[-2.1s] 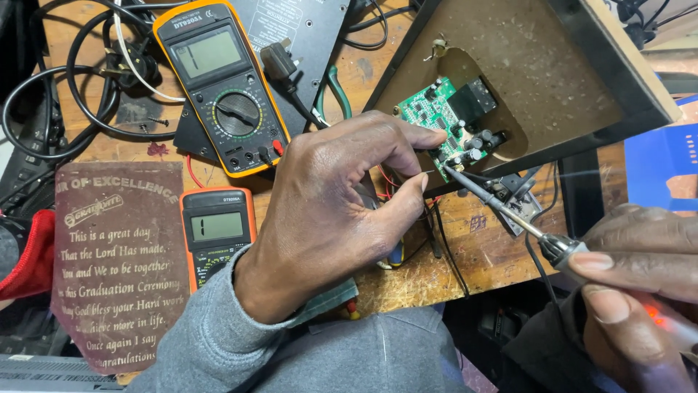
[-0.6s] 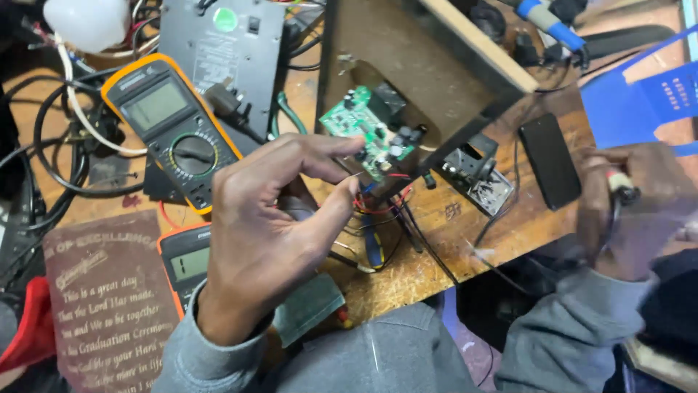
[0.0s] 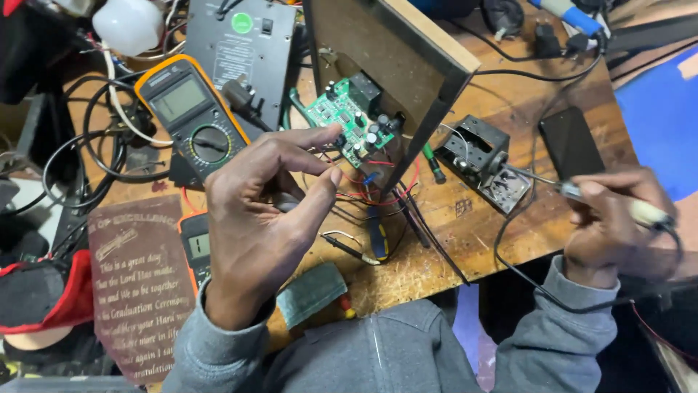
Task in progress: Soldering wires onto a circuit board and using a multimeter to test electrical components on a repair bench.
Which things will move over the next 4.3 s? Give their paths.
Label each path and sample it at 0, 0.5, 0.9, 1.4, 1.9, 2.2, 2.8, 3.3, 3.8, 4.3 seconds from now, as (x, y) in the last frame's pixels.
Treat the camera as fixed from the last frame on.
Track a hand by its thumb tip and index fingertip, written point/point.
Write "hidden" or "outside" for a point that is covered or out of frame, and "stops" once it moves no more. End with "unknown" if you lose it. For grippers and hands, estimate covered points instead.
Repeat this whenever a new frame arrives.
white-handled soldering iron: (605, 201) (531, 187) stops
wooden panel with circuit boards: (382, 79) (383, 81) (374, 68) (352, 57) (338, 43) stops
white solder wire spool: (286, 202) (288, 212) (229, 233) (180, 250) (148, 261) stops
red multimeter probe: hidden hidden hidden hidden hidden hidden (366, 164) (327, 163) (414, 151) (378, 238)
black multimeter probe: (349, 250) (349, 250) (349, 250) (349, 250) (349, 250) (349, 250) hidden hidden hidden (397, 251)
left hand: (335, 168)/(329, 183) (336, 176)/(331, 194) (312, 195)/(307, 208) (144, 230)/(141, 230) (244, 230)/(249, 227) (305, 214)/(300, 184) (248, 243)/(231, 264) (284, 257)/(282, 235) (231, 261)/(233, 303) (296, 228)/(308, 213)
right hand: (588, 181)/(586, 183) (630, 152)/(641, 131) (397, 136)/(396, 125) (406, 81)/(402, 64) (382, 28)/(369, 6) (391, 115)/(397, 100) (311, 230)/(320, 227) (364, 237)/(385, 242) (390, 193)/(410, 200) (367, 234)/(349, 217)

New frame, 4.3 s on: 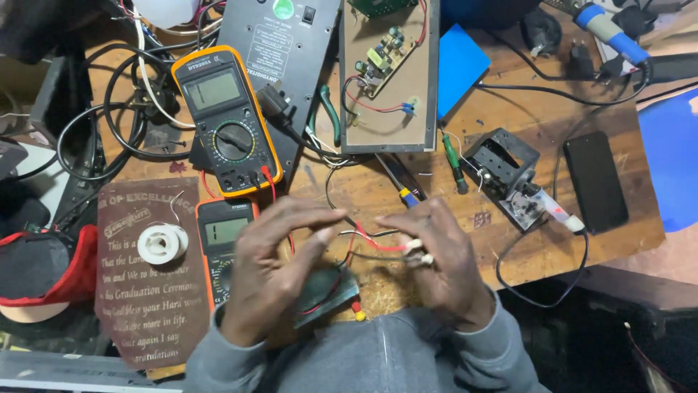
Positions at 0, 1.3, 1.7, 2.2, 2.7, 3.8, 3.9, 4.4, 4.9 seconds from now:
wooden panel with circuit boards: (389, 49) (389, 49) (389, 49) (421, 53) (384, 94) (410, 83) stops
red multimeter probe: (412, 247) (319, 206) (295, 197) (269, 208) (383, 189) (385, 184) (385, 185) (380, 188) (373, 190)
black multimeter probe: (420, 260) (374, 235) (475, 123) (462, 127) (473, 147) (523, 188) (522, 187) (515, 187) (516, 179)
left hand: (332, 229)/(345, 215) (317, 206)/(340, 190) (290, 196)/(316, 182) (285, 206)/(291, 184) (415, 183)/(415, 162) (417, 184)/(422, 166) (416, 185)/(420, 166) (413, 184)/(418, 169) (408, 183)/(416, 167)
right hand: (403, 242)/(381, 222) (366, 221)/(379, 225) (468, 89)/(457, 80) (427, 112)/(436, 114) (429, 143)/(421, 130) (486, 176)/(478, 171) (484, 174)/(479, 173) (473, 176)/(473, 179) (476, 173)/(469, 172)

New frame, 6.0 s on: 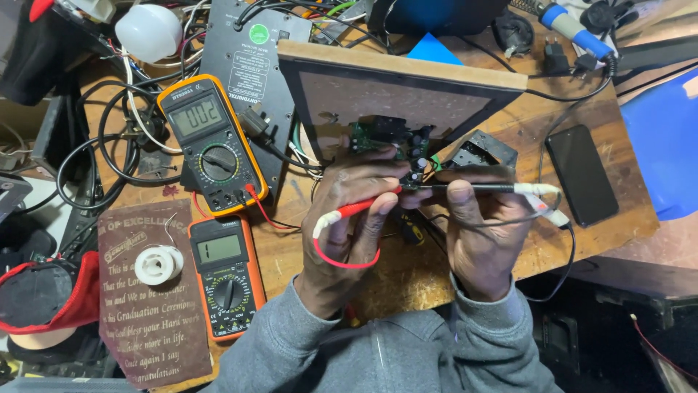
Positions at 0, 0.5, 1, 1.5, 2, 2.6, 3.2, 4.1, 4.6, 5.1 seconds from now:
wooden panel with circuit boards: (393, 104) (441, 140) (421, 140) (416, 92) (371, 162) (347, 190) (378, 218) (367, 223) (389, 259) (396, 283)
red multimeter probe: (356, 207) (376, 225) (357, 215) (266, 208) (285, 220) (281, 238) (300, 234) (287, 253) (303, 257) (288, 262)
black multimeter probe: (485, 188) (501, 224) (517, 238) (493, 183) (490, 207) (460, 231) (486, 247) (491, 275) (492, 249) (470, 230)
left hand: (386, 197)/(393, 185) (400, 226)/(408, 210) (380, 213)/(389, 197) (288, 202)/(311, 193) (314, 208)/(299, 179) (325, 219)/(316, 217) (332, 230)/(336, 211) (330, 244)/(326, 222) (342, 255)/(343, 229) (320, 277)/(323, 298)
right hand: (455, 183)/(452, 178) (463, 193)/(469, 183) (461, 196)/(482, 191) (471, 133)/(450, 139) (449, 161)/(424, 185) (409, 197)/(402, 195) (431, 210)/(427, 157) (436, 232)/(424, 203) (443, 209)/(435, 207) (424, 198)/(413, 219)

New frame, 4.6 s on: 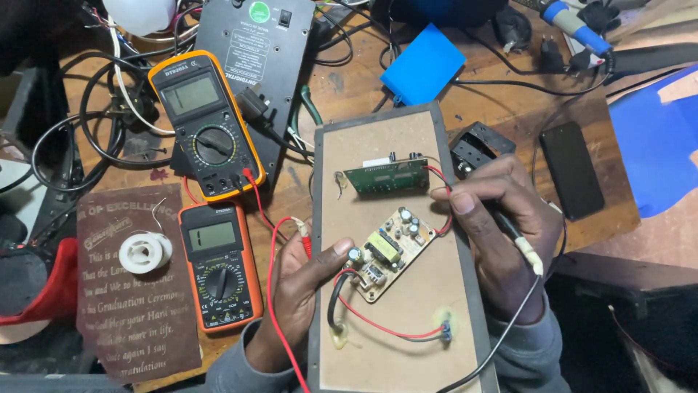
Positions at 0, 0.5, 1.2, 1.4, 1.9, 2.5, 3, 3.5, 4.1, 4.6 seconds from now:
wooden panel with circuit boards: (395, 246) (400, 270) (393, 262) (391, 260) (379, 245) (361, 177) (304, 155) (307, 143) (361, 168) (361, 168)
red multimeter probe: (306, 242) (289, 248) (280, 244) (281, 245) (292, 264) (288, 259) (259, 230) (258, 190) (277, 201) (236, 252)
black multimeter probe: (510, 231) (485, 212) (463, 202) (461, 201) (441, 185) (490, 230) (495, 248) (423, 275) (426, 283) (426, 283)
blue battery pack: (424, 66) (424, 66) (424, 66) (424, 66) (424, 66) (424, 66) (424, 66) (424, 66) (424, 66) (404, 84)
left hand: (348, 241)/(347, 215) (323, 264)/(326, 286) (319, 261)/(327, 284) (321, 262)/(322, 287) (336, 272)/(340, 258) (337, 234)/(356, 216) (296, 202)/(305, 198) (282, 161)/(291, 155) (299, 201)/(291, 167) (207, 297)/(228, 212)
right hand: (456, 193)/(446, 192) (435, 183)/(422, 204) (423, 181)/(410, 201) (422, 179)/(408, 202) (400, 177)/(396, 161) (442, 207)/(450, 197) (472, 203)/(445, 190) (413, 250)/(405, 227) (438, 195)/(422, 182) outside/(394, 17)

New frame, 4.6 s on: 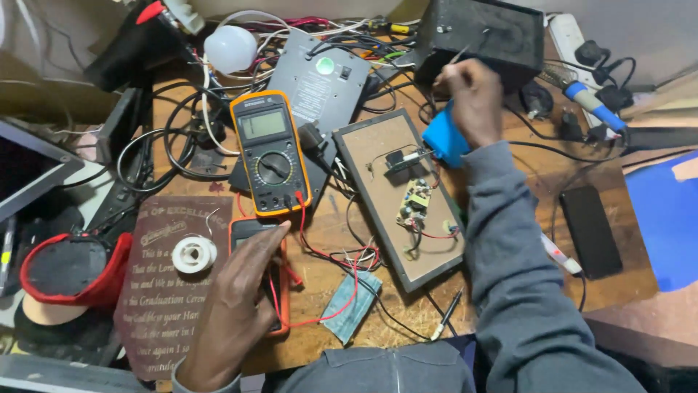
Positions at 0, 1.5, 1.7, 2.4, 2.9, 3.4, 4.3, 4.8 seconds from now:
wooden panel with circuit boards: (406, 196) (406, 196) (406, 196) (406, 196) (406, 196) (401, 201) (416, 300) (416, 294)
blue battery pack: (445, 135) (468, 147) stops
thin black wire: (458, 57) (523, 69) (451, 174) (391, 197) (384, 190) (387, 175) (373, 164) (379, 155)
left hand: (253, 300)/(289, 224) (352, 16)/(363, 14) (369, 92)/(375, 102) (427, 265)/(429, 270) (401, 276)/(400, 278) (362, 242)/(368, 238) (359, 231)/(358, 236) (405, 244)/(396, 239)
right hand: (448, 68)/(440, 81) (654, 146)/(646, 140) (595, 214)/(580, 204) (464, 264)/(449, 244) (435, 266)/(431, 257) (429, 285)/(429, 267) (467, 372)/(460, 361) (492, 365)/(484, 358)

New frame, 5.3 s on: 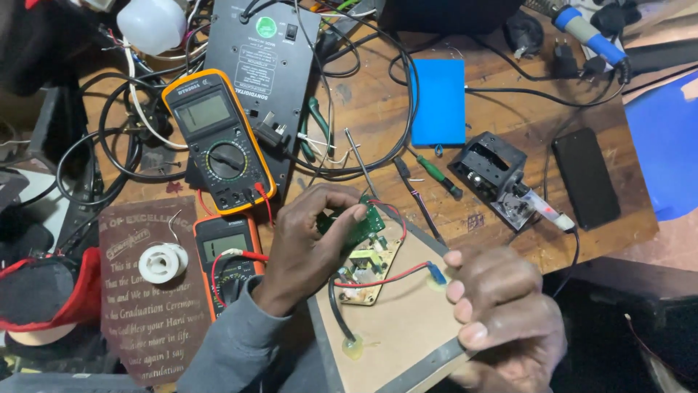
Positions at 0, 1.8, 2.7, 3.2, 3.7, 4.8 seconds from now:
white-handled soldering iron: (543, 207) (543, 207) (543, 207) (543, 207) (543, 207) (560, 197)
wooden panel with circuit boards: (387, 295) (361, 107) (351, 127) (369, 123) (403, 141) (417, 161)
thin black wire: (330, 126) hidden hidden hidden (288, 152) (286, 159)
left hand: (361, 207)/(358, 210) (296, 196)/(301, 202) (302, 228)/(304, 227) (298, 232)/(302, 233) (314, 238)/(309, 242) (316, 253)/(306, 266)

